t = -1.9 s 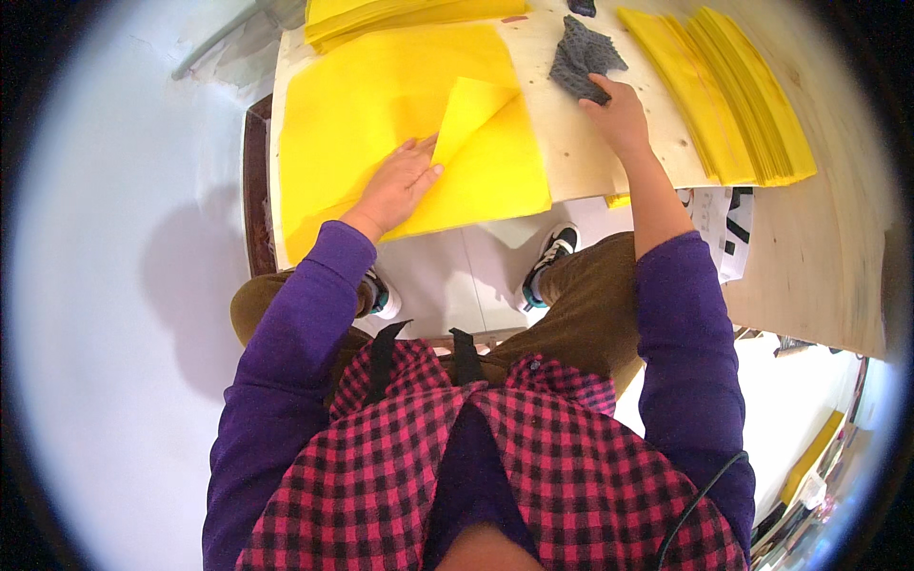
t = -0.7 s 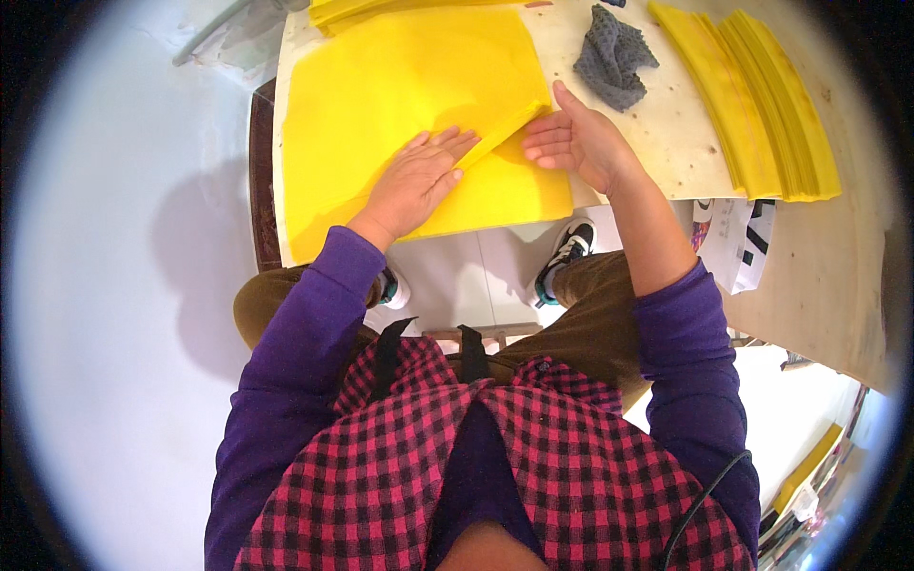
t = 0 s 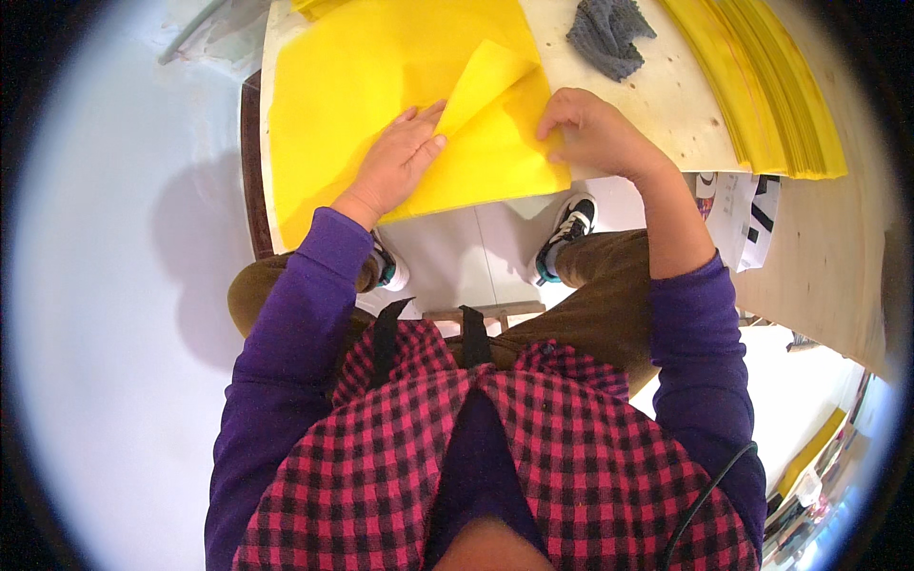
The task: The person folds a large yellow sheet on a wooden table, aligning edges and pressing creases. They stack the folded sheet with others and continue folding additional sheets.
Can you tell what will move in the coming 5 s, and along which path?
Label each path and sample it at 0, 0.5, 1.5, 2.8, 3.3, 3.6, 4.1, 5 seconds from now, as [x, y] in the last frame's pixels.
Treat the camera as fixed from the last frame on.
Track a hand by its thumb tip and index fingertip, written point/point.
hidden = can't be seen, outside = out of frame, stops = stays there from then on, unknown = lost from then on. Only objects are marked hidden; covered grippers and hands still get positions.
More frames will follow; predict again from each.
left hand: [442, 140]/[442, 107] [442, 140]/[442, 110] [453, 147]/[466, 115] [448, 150]/[459, 105] [438, 143]/[451, 104] [437, 143]/[452, 104] [439, 142]/[450, 105] [435, 138]/[437, 106]
right hand: [556, 145]/[549, 133] [548, 136]/[550, 128] [566, 55]/[546, 103] [527, 85]/[542, 101] [517, 89]/[516, 87] [516, 90]/[510, 82] [517, 87]/[507, 79] [602, 62]/[604, 54]

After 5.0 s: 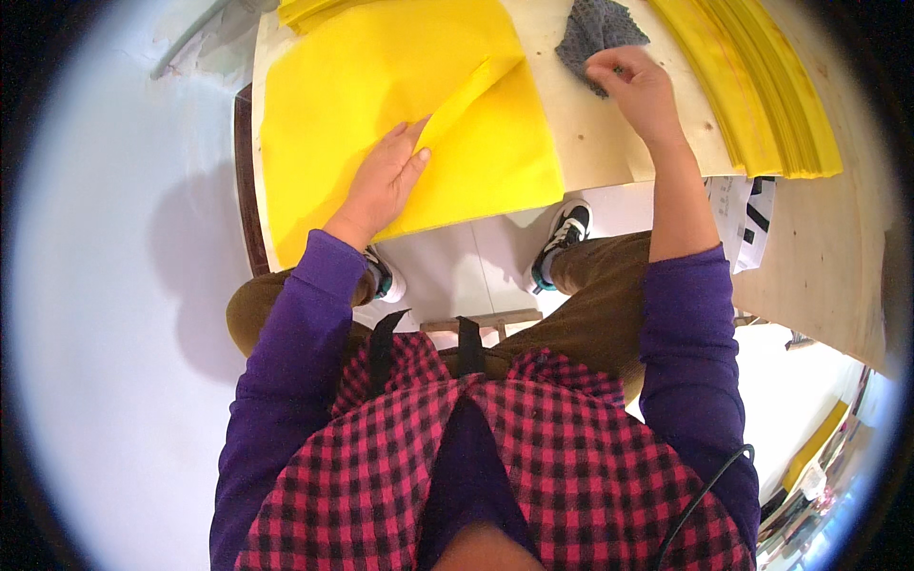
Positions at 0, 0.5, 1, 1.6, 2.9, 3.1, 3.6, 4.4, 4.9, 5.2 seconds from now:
gray textured cloth: [598, 36] [602, 48] [602, 48] [602, 48] [606, 40] [608, 54] [613, 70] stops
left hand: [426, 153]/[427, 121] [427, 155]/[428, 120] [429, 153]/[433, 119] [439, 160]/[447, 123] [435, 157]/[443, 123] [434, 155]/[443, 122] [434, 154]/[443, 120] [438, 156]/[448, 124] [442, 165]/[449, 127] unknown
right hand: [593, 69]/[595, 61] [555, 150]/[543, 135] [545, 147]/[541, 137] [535, 121]/[541, 120] [593, 70]/[603, 66] [590, 76]/[606, 86] [549, 151]/[545, 142] [541, 145]/[543, 139] [543, 107]/[547, 102] [555, 153]/[548, 141]

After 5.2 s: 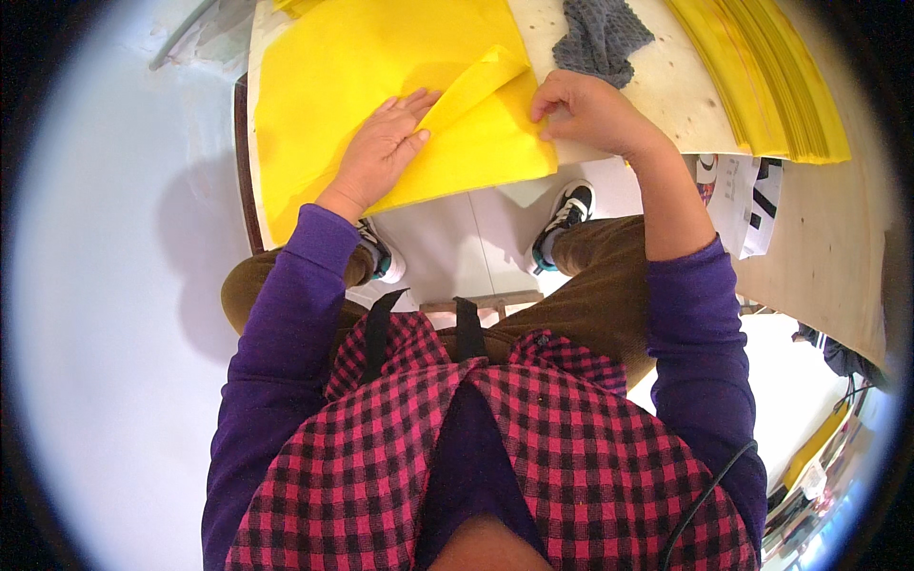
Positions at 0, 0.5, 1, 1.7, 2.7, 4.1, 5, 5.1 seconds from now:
right hand: [551, 126]/[544, 113] [536, 111]/[542, 104] [541, 86]/[544, 80] [565, 80]/[570, 71] [536, 132]/[537, 112] [517, 95]/[527, 84] [514, 93]/[516, 84] [513, 94]/[518, 86]

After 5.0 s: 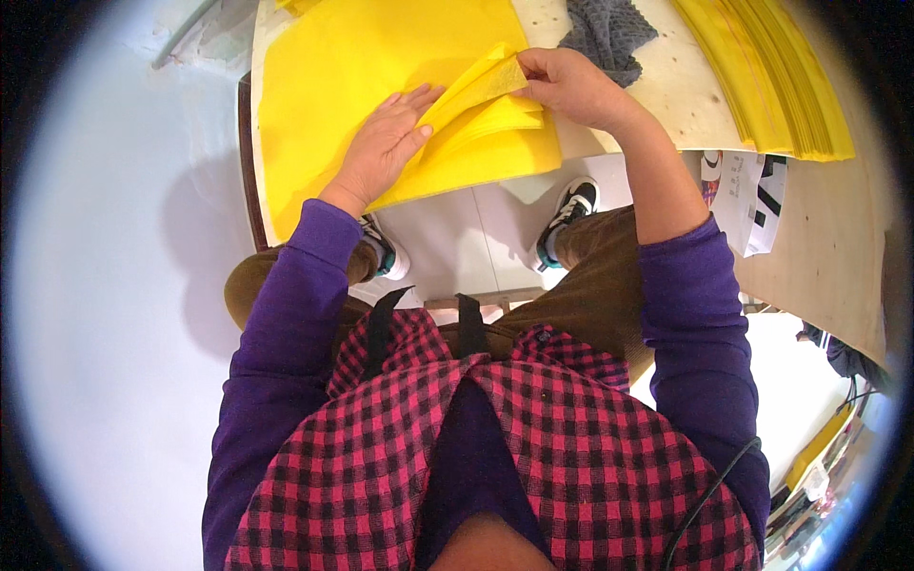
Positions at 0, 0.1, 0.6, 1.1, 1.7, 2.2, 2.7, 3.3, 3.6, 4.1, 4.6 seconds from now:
right hand: [517, 89]/[519, 80] [516, 90]/[520, 82] [511, 91]/[524, 86] [512, 92]/[527, 88] [498, 71]/[497, 70] [590, 52]/[596, 50] [597, 50]/[608, 49] [548, 133]/[544, 123] [550, 145]/[544, 127] [537, 125]/[542, 120] [533, 75]/[536, 65]

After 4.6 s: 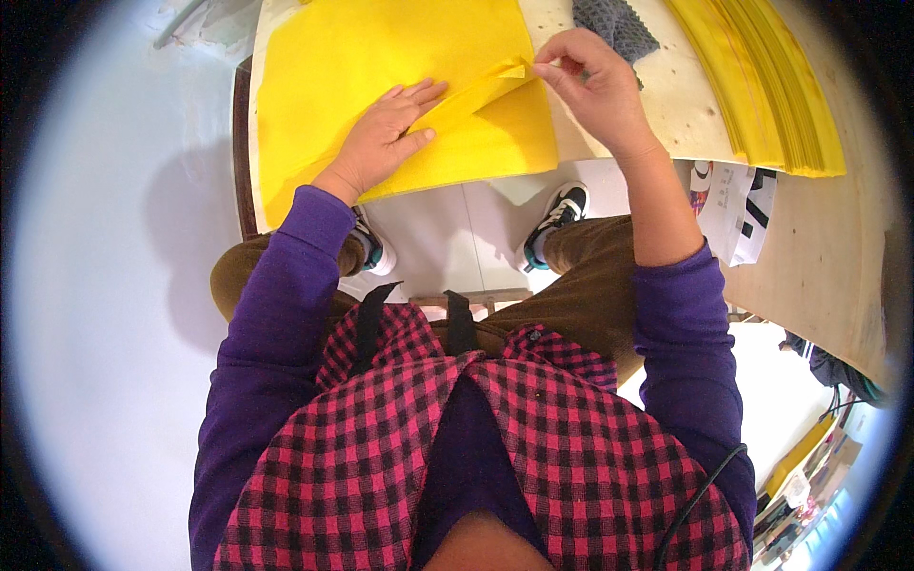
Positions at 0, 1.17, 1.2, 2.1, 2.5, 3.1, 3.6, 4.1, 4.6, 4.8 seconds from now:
right hand: [538, 77]/[541, 67] [592, 75]/[597, 68] [592, 74]/[598, 70] [544, 117]/[552, 116] [539, 104]/[548, 101] [549, 137]/[551, 122] [544, 138]/[547, 135] [537, 102]/[543, 97] [545, 133]/[548, 116] [548, 154]/[550, 140]

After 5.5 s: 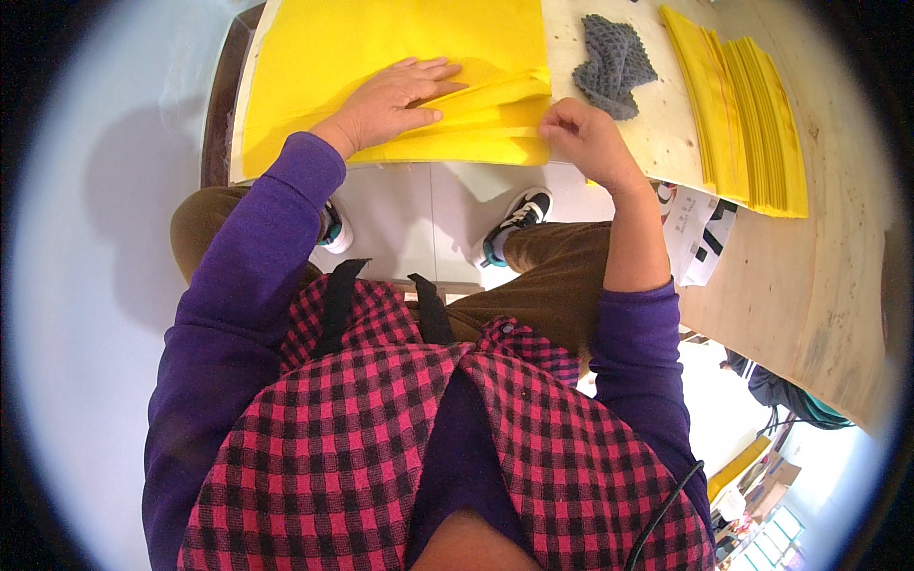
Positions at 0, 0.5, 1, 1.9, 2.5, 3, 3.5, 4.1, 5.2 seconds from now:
bunch of large yellow sheets: [403, 51] [405, 52] [403, 52] [405, 51] [404, 46] [406, 41] [398, 38] [384, 32] [388, 17]
left hand: [437, 117]/[458, 81] [437, 118]/[460, 80] [432, 112]/[454, 76] [441, 128]/[460, 85] [428, 126]/[459, 86] [424, 123]/[463, 87] [379, 128]/[416, 79] [257, 119]/[266, 88] [243, 64]/[256, 64]
right hand: [544, 131]/[548, 127] [548, 85]/[555, 78] [540, 151]/[543, 141] [543, 107]/[550, 104] [531, 79]/[542, 63] [526, 115]/[519, 80] [543, 110]/[525, 89] [539, 91]/[542, 85] [562, 44]/[561, 39]

